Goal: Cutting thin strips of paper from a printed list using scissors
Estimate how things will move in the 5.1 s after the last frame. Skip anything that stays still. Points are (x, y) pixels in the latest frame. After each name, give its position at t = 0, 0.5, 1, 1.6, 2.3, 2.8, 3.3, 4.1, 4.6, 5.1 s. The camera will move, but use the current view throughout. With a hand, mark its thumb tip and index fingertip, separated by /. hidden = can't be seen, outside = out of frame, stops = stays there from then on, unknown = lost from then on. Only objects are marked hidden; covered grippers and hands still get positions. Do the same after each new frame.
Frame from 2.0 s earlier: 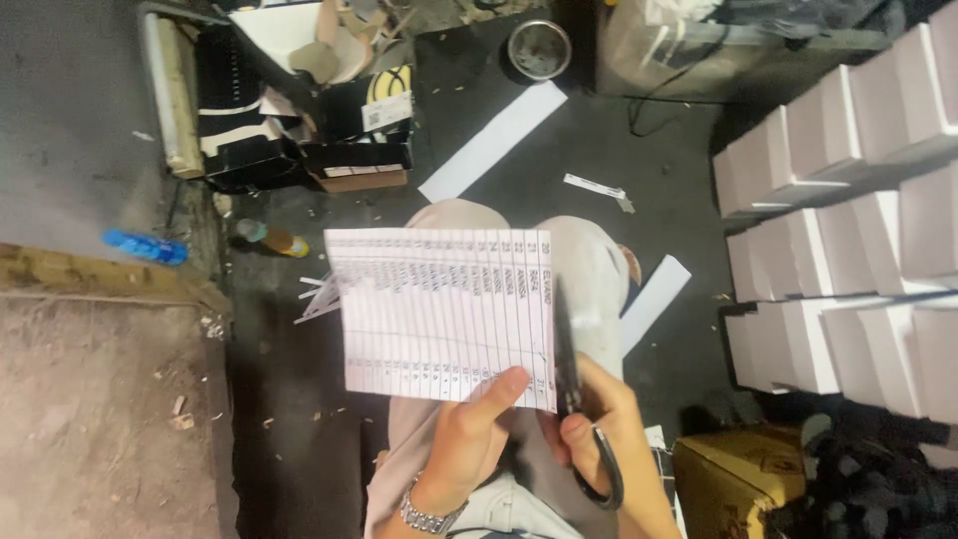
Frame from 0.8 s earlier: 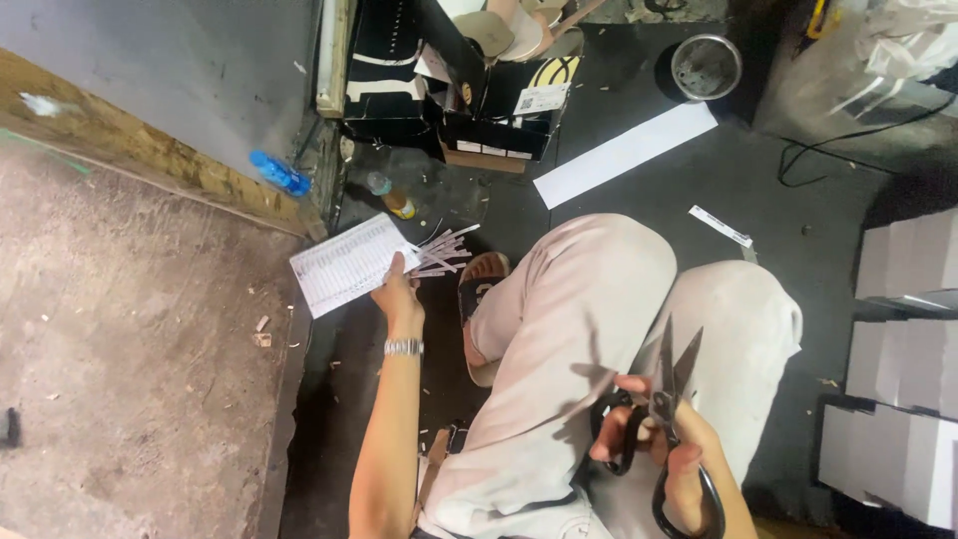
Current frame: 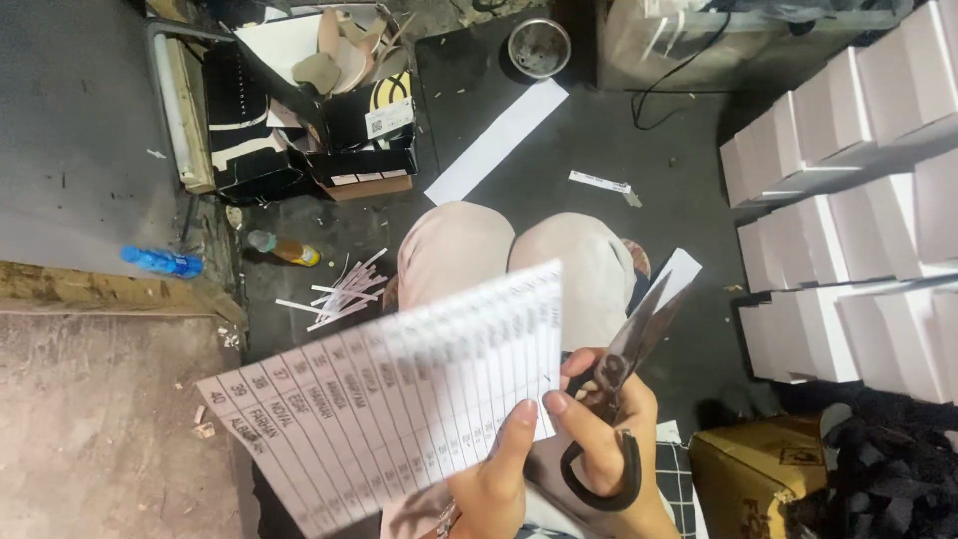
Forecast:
printed name list sheet: (407, 392) (420, 402) (373, 356) (366, 368) (372, 372) (377, 374) (372, 360) (394, 359) (396, 351) (412, 374)
black-handled scissors: (614, 374) (636, 385) (593, 452) (571, 452) (570, 442) (571, 439) (573, 434) (576, 429) (573, 424) (585, 431)
left hand: (531, 400)/(521, 374) (561, 429)/(562, 402) (518, 384)/(530, 408) (531, 378)/(553, 447) (539, 385)/(558, 461) (537, 380)/(558, 435) (533, 376)/(552, 432) (549, 392)/(569, 457) (541, 387)/(552, 431) (549, 399)/(570, 463)
right hand: (550, 396)/(564, 377) (572, 405)/(583, 384) (570, 492)/(544, 419) (548, 502)/(537, 444) (548, 494)/(527, 425) (549, 489)/(556, 464) (543, 488)/(576, 473) (554, 493)/(564, 462) (552, 492)/(556, 452) (557, 489)/(564, 453)

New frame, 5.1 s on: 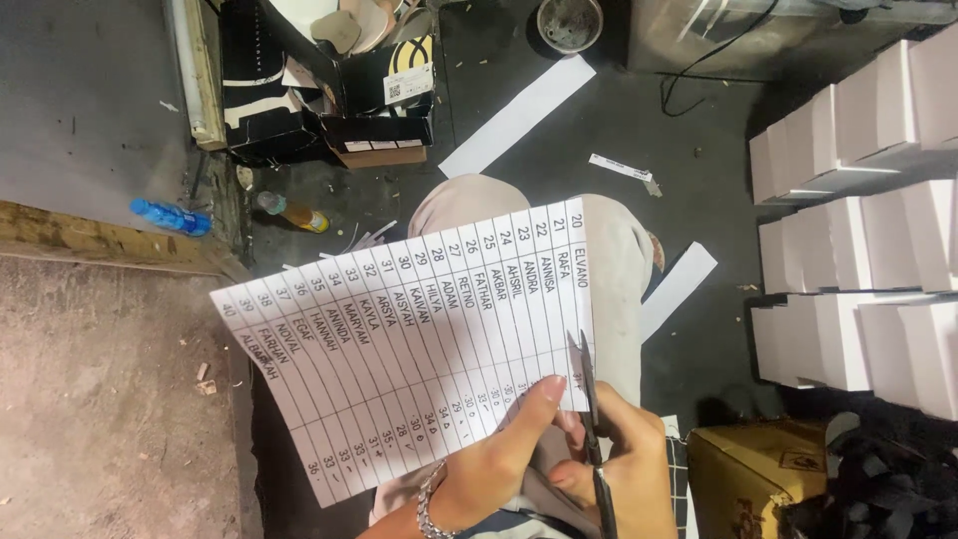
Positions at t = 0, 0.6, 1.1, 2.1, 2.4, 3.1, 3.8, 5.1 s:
printed name list sheet: (419, 344) (421, 343) (430, 355) (451, 357) (453, 358) (457, 367) (463, 371) (473, 376)
black-handled scissors: (593, 416) (592, 411) (596, 413) (605, 403) (606, 401) (612, 408) (616, 396) (629, 387)
left hand: (557, 381)/(573, 446) (561, 377)/(575, 442) (564, 391)/(564, 436) (569, 394)/(563, 341) (572, 394)/(576, 347) (575, 398)/(563, 326) (585, 406)/(564, 332) (587, 408)/(561, 357)
right hand: (561, 471)/(567, 436) (547, 465)/(581, 445) (564, 472)/(558, 416) (562, 457)/(564, 399) (555, 451)/(573, 404) (563, 451)/(586, 410) (552, 436)/(597, 419) (590, 435)/(603, 405)

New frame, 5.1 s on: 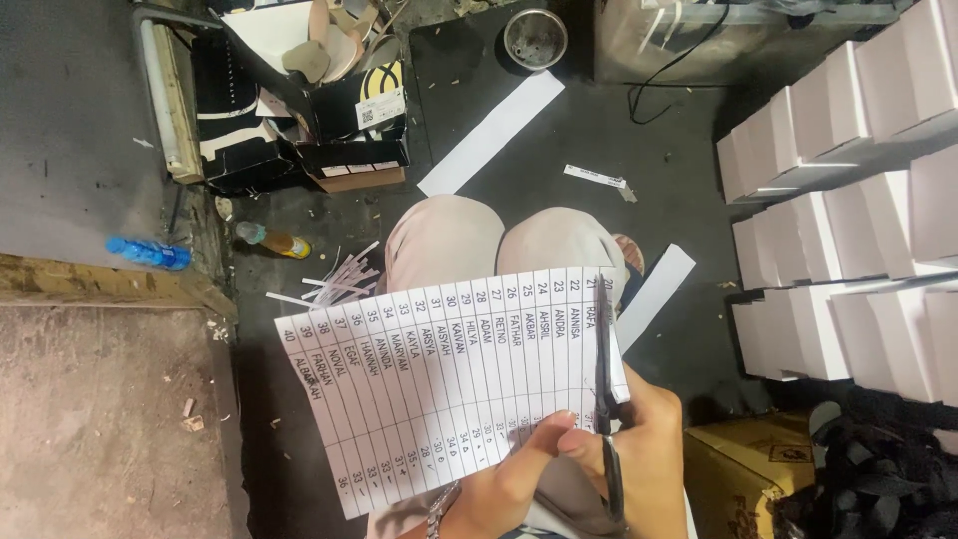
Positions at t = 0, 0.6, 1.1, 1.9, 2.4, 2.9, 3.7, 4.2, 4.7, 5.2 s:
printed name list sheet: (452, 389) (450, 385) (451, 381) (463, 323) (467, 320) (467, 320) (467, 320) (479, 347) (479, 351) (460, 325)
black-handled scissors: (605, 389) (601, 381) (599, 380) (653, 377) (515, 458) (628, 451) (634, 394) (646, 387) (629, 351) (615, 456)
thin cut paper strip: hidden hidden (610, 316) (677, 293) (458, 399) (269, 293) (288, 301) stops
left hand: (563, 413)/(537, 364) (561, 411)/(546, 383) (559, 410)/(558, 379) (526, 406)/(538, 438) (474, 429)/(499, 432) (256, 286)/(265, 296) (356, 365)/(355, 338) (411, 394)/(388, 403) (526, 419)/(526, 386) (552, 370)/(569, 389)
right hand: (568, 439)/(583, 409) (561, 432)/(591, 324) (547, 413)/(579, 393) (663, 408)/(612, 366) (528, 505)/(474, 478) (612, 417)/(582, 410) (632, 387)/(606, 375) (588, 386)/(597, 359) (568, 363)/(586, 355) (599, 501)/(583, 452)

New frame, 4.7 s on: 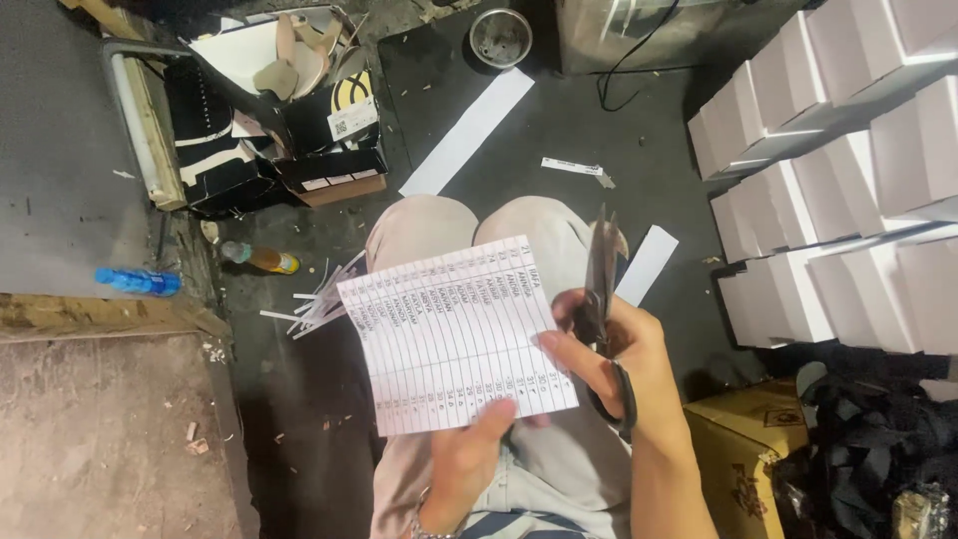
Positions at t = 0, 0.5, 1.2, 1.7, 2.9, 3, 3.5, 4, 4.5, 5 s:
printed name list sheet: (458, 337) (437, 314) (452, 323) (460, 329) (468, 327) (467, 331) (482, 327) (484, 328) stops
black-handled scissors: (599, 322) (598, 426) (592, 420) (591, 416) (591, 408) (590, 409) (593, 411) (597, 407) (600, 401) (601, 397)
left hand: (509, 398)/(509, 367) (527, 347)/(547, 365) (539, 360)/(553, 373) (546, 365)/(553, 365) (533, 391)/(539, 359) (540, 373)/(548, 359) (542, 367)/(527, 336) (547, 367)/(529, 336) (556, 376)/(538, 336) (560, 372)/(565, 405)
right hand: (542, 339)/(560, 331) (582, 467)/(570, 427) (575, 463)/(587, 445) (570, 455)/(581, 434) (564, 458)/(589, 445) (564, 459)/(571, 425) (572, 458)/(570, 423) (570, 458)/(574, 419) (569, 441)/(593, 441) (571, 445)/(585, 428)

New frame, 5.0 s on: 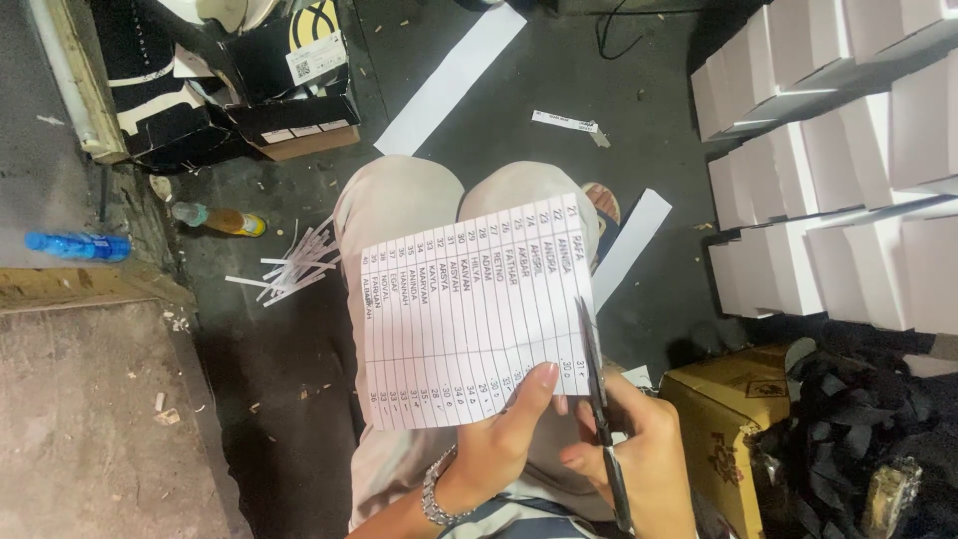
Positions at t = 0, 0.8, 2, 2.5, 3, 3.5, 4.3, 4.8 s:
printed name list sheet: (476, 317) (479, 323) (473, 323) (471, 324) (474, 324) (467, 318) (460, 317) (453, 304)
black-handled scissors: (597, 394) (605, 385) (602, 379) (603, 374) (603, 367) (596, 361) (591, 350) (638, 335)
thin cut paper strip: hidden hidden hidden hidden hidden hidden (598, 262) (631, 243)
left hand: (554, 371)/(559, 405) (561, 384)/(561, 416) (556, 381)/(553, 374) (551, 381)/(544, 338) (552, 380)/(531, 398) (549, 376)/(550, 420) (544, 378)/(561, 418) (533, 352)/(539, 362)
right hand: (566, 453)/(577, 423) (574, 437)/(571, 408) (559, 424)/(587, 407) (558, 417)/(594, 414) (562, 406)/(579, 362) (543, 391)/(591, 293) (541, 367)/(585, 316) (605, 354)/(602, 338)

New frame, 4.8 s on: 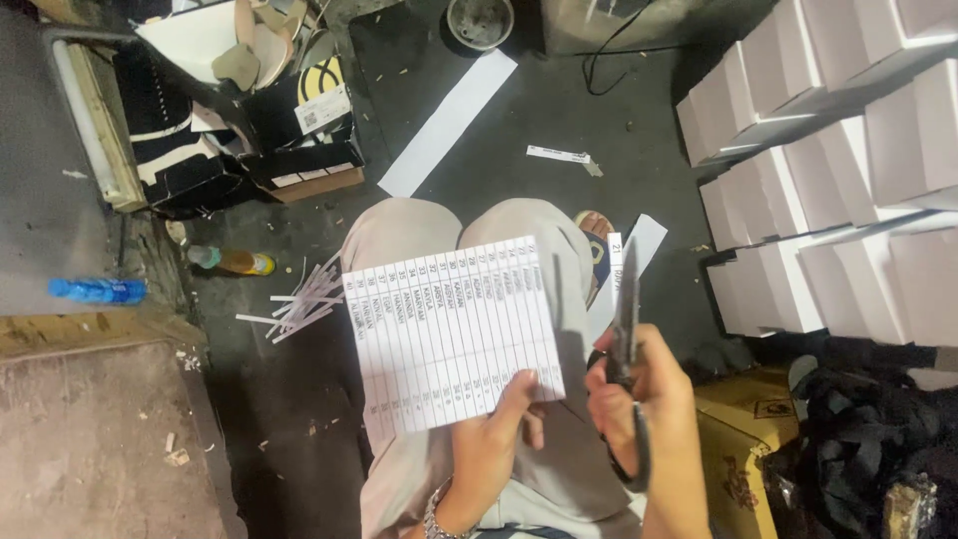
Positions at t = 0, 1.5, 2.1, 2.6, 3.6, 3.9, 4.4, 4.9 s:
printed name list sheet: (452, 335) (459, 323) (449, 328) (485, 330) (512, 302) stops
black-handled scissors: (627, 359) (576, 402) (648, 383) (627, 319) (639, 407) stops
thin cut paper strip: (615, 273) (298, 322) hidden hidden hidden hidden hidden hidden
left hand: (531, 379)/(537, 390) (268, 336)/(273, 336) (396, 385)/(390, 376) (493, 413)/(462, 362) (602, 350)/(600, 346) (600, 350)/(592, 340) (598, 351)/(594, 347) (600, 350)/(588, 338)
right hand: (595, 379)/(595, 363) (571, 423)/(550, 386) (611, 397)/(594, 381) (569, 342)/(569, 307) (628, 445)/(595, 376) (637, 443)/(594, 378) (630, 439)/(595, 379) (614, 428)/(598, 399)

